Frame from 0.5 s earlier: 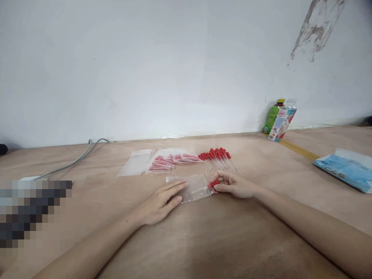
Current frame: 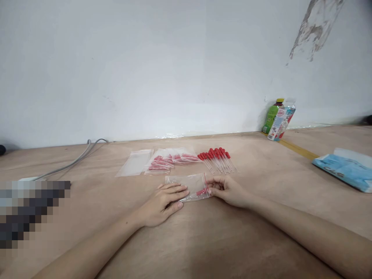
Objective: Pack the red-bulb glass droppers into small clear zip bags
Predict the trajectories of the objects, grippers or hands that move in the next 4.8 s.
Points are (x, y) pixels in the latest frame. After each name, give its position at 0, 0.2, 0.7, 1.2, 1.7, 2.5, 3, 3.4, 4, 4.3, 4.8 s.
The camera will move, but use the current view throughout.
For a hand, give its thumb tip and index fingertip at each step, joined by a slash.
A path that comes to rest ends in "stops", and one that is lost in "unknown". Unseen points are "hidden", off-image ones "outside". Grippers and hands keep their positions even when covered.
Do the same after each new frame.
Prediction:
red-bulb glass dropper: hidden hidden hidden hidden hidden (224, 172) (210, 185) (198, 191) (193, 195) stops
right hand: (206, 190)/(202, 189) (206, 190)/(205, 191) (211, 187)/(216, 188) (216, 183)/(212, 179) (213, 156)/(213, 154) (223, 169)/(228, 158) (216, 188)/(213, 185) (210, 189)/(211, 184) (216, 164)/(217, 165) (212, 157)/(214, 159) (220, 152)/(221, 155)

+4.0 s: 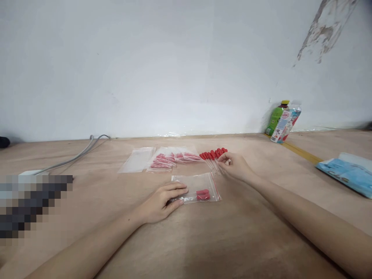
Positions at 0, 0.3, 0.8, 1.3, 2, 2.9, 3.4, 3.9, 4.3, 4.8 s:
red-bulb glass dropper: hidden hidden (226, 158) (225, 171) (208, 185) (198, 192) (198, 191) (197, 192) (195, 191) (194, 190)
red-bulb glass dropper: hidden hidden hidden (220, 172) (220, 172) (222, 172) (229, 165) (208, 180) (199, 185) (195, 186)
right hand: (219, 164)/(219, 165) (214, 157)/(216, 159) (222, 152)/(223, 156) (223, 165)/(227, 157) (218, 185)/(212, 184) (221, 169)/(220, 163) (226, 164)/(233, 152) (219, 179)/(216, 177) (210, 181)/(207, 183) (209, 183)/(207, 184)

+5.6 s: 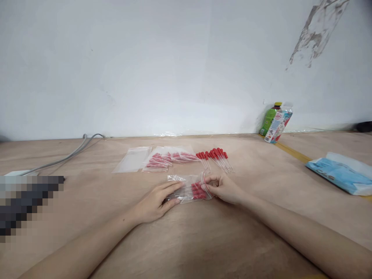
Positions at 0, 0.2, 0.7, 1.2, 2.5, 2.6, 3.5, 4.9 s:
red-bulb glass dropper: hidden hidden hidden hidden (221, 172) (218, 173) (192, 183) (193, 185)
right hand: (201, 184)/(201, 187) (205, 175)/(203, 185) (209, 178)/(211, 178) (206, 162)/(207, 158) (221, 170)/(228, 166) (221, 171)/(225, 167) (206, 176)/(208, 177) (203, 180)/(198, 185)

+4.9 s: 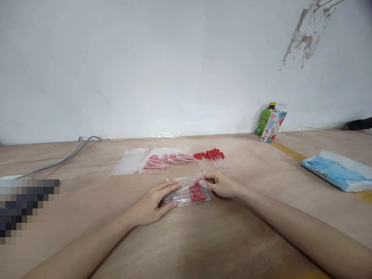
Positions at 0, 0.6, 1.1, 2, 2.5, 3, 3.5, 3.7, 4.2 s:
small clear zip bag: (188, 191) (187, 190) (187, 189) (198, 188) (192, 146) (166, 156) (170, 156) stops
small clear zip bag: hidden hidden hidden hidden (133, 161) (130, 160) (150, 154) (195, 192) (197, 193)
red-bulb glass dropper: (189, 201) (189, 200) (189, 199) (197, 198) hidden hidden hidden hidden hidden
red-bulb glass dropper: (188, 197) (188, 196) (188, 195) (195, 194) hidden hidden hidden hidden hidden
red-bulb glass dropper: (187, 194) (187, 193) (187, 192) (194, 191) hidden hidden hidden hidden hidden
red-bulb glass dropper: (187, 191) (186, 190) (186, 188) (193, 187) hidden hidden hidden hidden hidden
left hand: (175, 203)/(182, 185) (175, 203)/(182, 189) (175, 203)/(183, 189) (173, 195)/(178, 181) (131, 167)/(128, 159) (126, 168)/(128, 169) (142, 169)/(149, 161) (176, 205)/(188, 193) (178, 205)/(186, 193)
right hand: (200, 181)/(195, 186) (200, 182)/(199, 186) (198, 183)/(194, 184) (204, 179)/(201, 180) (197, 144)/(196, 142) (157, 163)/(160, 167) (205, 161)/(207, 166) (201, 161)/(203, 162) (205, 156)/(209, 160)

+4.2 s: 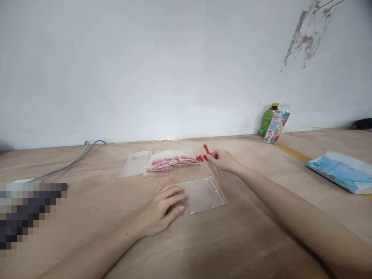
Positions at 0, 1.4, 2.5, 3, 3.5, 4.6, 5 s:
red-bulb glass dropper: (211, 159) (209, 196) (203, 201) stops
red-bulb glass dropper: hidden hidden hidden hidden (217, 158) (222, 183) (206, 193)
left hand: (182, 208)/(190, 196) (183, 211)/(191, 195) (184, 213)/(193, 199) (184, 211)/(191, 203) (183, 210)/(192, 202) (183, 210)/(192, 196) (183, 210)/(192, 195)
right hand: (208, 159)/(212, 163) (218, 194)/(217, 194) (217, 197)/(213, 203) (211, 165)/(211, 166) (214, 161)/(214, 147) (227, 184)/(229, 180) (216, 194)/(214, 192)

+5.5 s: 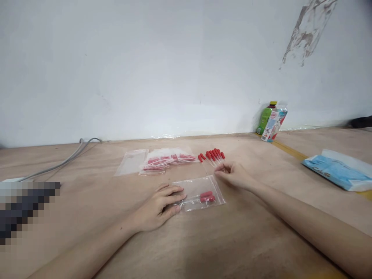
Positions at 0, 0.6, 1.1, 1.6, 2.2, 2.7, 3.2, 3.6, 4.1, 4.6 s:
red-bulb glass dropper: hidden (207, 161) (228, 172) (222, 177) (200, 192) (195, 193) (195, 193) (194, 193) (194, 193) hidden
red-bulb glass dropper: hidden hidden (207, 162) (207, 162) (207, 162) (207, 162) (207, 162) (207, 162) (205, 159) (227, 169)
right hand: (216, 173)/(215, 173) (205, 163)/(204, 153) (226, 170)/(234, 160) (226, 171)/(228, 168) (210, 191)/(209, 190) (211, 187)/(210, 193) (210, 182)/(214, 189) (213, 165)/(212, 167) (204, 153)/(206, 155) (227, 162)/(235, 154)

